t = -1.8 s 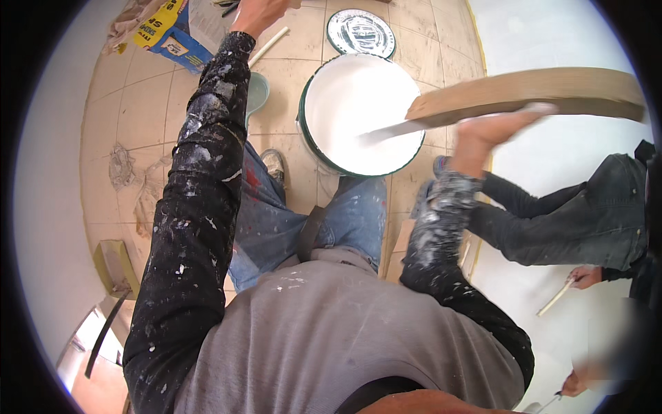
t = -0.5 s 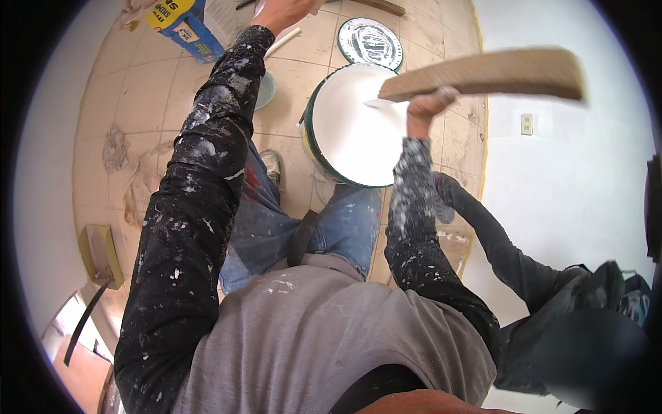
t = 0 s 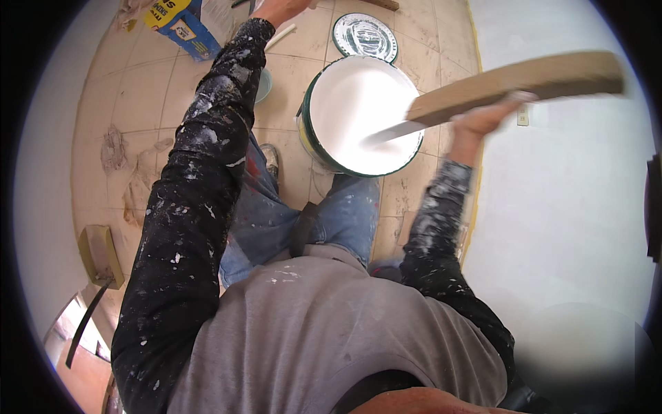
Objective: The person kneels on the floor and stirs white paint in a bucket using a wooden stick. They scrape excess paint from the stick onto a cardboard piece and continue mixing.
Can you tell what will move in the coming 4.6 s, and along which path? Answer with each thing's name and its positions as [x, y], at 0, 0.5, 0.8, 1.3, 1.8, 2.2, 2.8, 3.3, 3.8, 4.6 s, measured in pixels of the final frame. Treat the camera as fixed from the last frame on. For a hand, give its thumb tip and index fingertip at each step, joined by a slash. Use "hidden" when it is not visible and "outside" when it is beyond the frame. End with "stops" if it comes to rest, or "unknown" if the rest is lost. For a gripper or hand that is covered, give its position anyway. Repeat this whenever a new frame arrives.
long wooden stick: [440, 105] [422, 69] [435, 120] [393, 75] [444, 68] [484, 111] [403, 98] [405, 65] [455, 60] [411, 99]
right hand: [528, 100]/[525, 92] [449, 51]/[436, 55] [520, 125]/[516, 114] [445, 64]/[451, 57] [525, 75]/[526, 49] [587, 141]/[570, 103] [456, 78]/[445, 75] [465, 52]/[467, 39] [556, 65]/[539, 49] [456, 75]/[435, 76]

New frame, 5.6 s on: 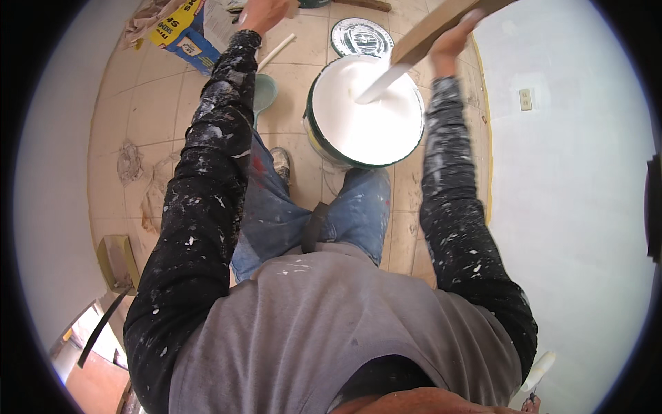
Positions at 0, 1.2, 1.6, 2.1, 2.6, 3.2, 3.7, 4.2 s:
long wooden stick: [416, 43] [398, 57] [457, 71] [432, 87] [408, 93] [377, 82] [434, 104] [394, 81]
small cardboard piece: [292, 8] [282, 11] [281, 11] [279, 15] [288, 11] [288, 13] [287, 14] hidden
left hand: [278, 7]/[275, 4] [267, 9]/[263, 10] [266, 7]/[263, 6] [275, 7]/[272, 6] stops
right hand: [468, 23]/[466, 11] [465, 38]/[464, 23] [569, 60]/[501, 2] [526, 80]/[512, 60] [451, 68]/[450, 64] [431, 72]/[431, 61] [507, 194]/[494, 98] [439, 71]/[423, 63]

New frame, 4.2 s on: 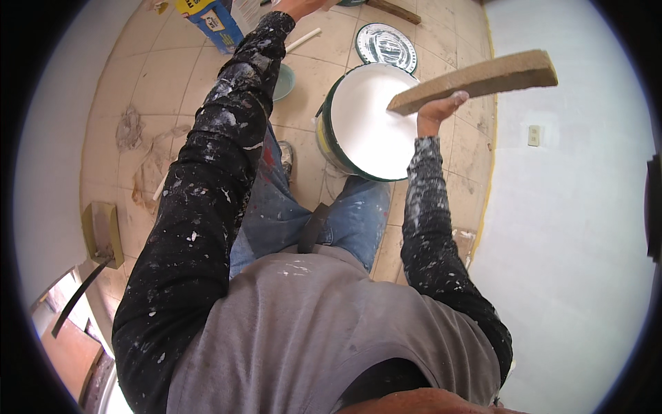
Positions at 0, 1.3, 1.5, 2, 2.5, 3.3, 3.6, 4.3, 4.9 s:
long wooden stick: [419, 96] [444, 62] [451, 64] [445, 43] [442, 33] [481, 26] [491, 18] [506, 17] [499, 6]
small cardboard piece: hidden [491, 48] [494, 34] [493, 111] [468, 145] [499, 92] [522, 53] [501, 44] [432, 102]
left hand: outside [498, 41]/[482, 30] [499, 35]/[487, 18] [489, 16]/outside [496, 0]/outside unknown
right hand: [467, 96]/[451, 84] [461, 33]/[461, 20] [492, 55]/[482, 30] [493, 125]/[496, 111] [480, 143]/[475, 125] [493, 96]/[505, 85] [518, 69]/[529, 55] [506, 74]/[502, 41] [435, 118]/[426, 103]

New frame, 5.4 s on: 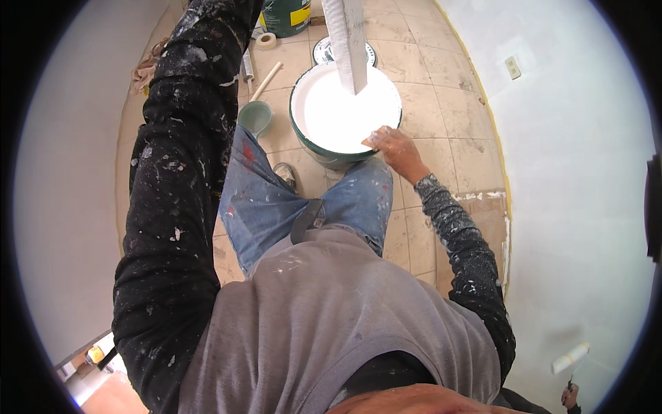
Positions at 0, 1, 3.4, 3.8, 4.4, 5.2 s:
small cardboard piece: [372, 142] [357, 79] [373, 133] [369, 87] outside [358, 123]
right hand: [385, 144]/[371, 137] [366, 86]/[356, 81] [383, 137]/[367, 135] [374, 150]/[364, 149] outside [372, 126]/[362, 121]

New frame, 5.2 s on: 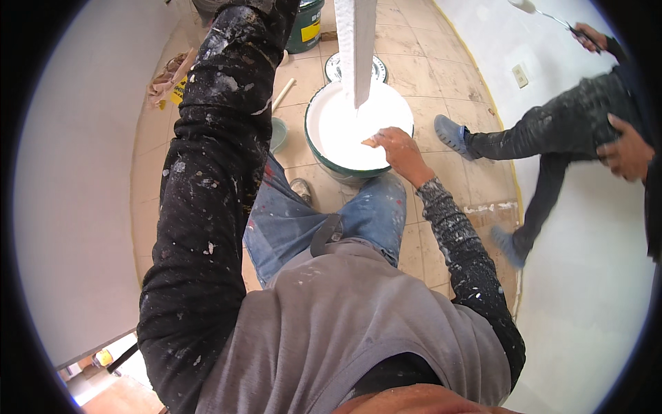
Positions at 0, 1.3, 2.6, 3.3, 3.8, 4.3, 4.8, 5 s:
long wooden stick: [355, 12] outside outside outside outside outside outside outside
small cardboard piece: [372, 141] [373, 123] [386, 16] [364, 131] [378, 19] [392, 114] [381, 114] [373, 106]
right hand: [386, 143]/[377, 139] [373, 108]/[369, 114] [407, 34]/[390, 8] [373, 134]/[364, 125] [395, 35]/[381, 13] [391, 122]/[390, 121] [386, 114]/[378, 109] [380, 107]/[369, 100]

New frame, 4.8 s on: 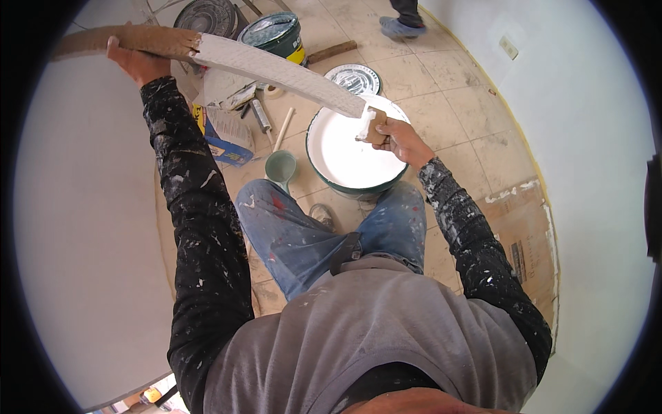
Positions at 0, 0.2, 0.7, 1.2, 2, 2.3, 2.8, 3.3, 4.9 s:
long wooden stick: [186, 45] [186, 55] [199, 60] [214, 45] [211, 17] [214, 13] [213, 11] [212, 11] [220, 25]
small cardboard piece: [373, 126] [362, 121] [389, 159] [393, 63] outside outside outside outside hidden
left hand: [113, 44]/[136, 20] [117, 52]/[137, 31] [133, 44]/[149, 29] [149, 33]/outside [124, 11]/outside outside unknown
right hand: [377, 125]/[370, 121] [368, 120]/[357, 116] [401, 165]/[382, 163] [397, 67]/[403, 31] unknown

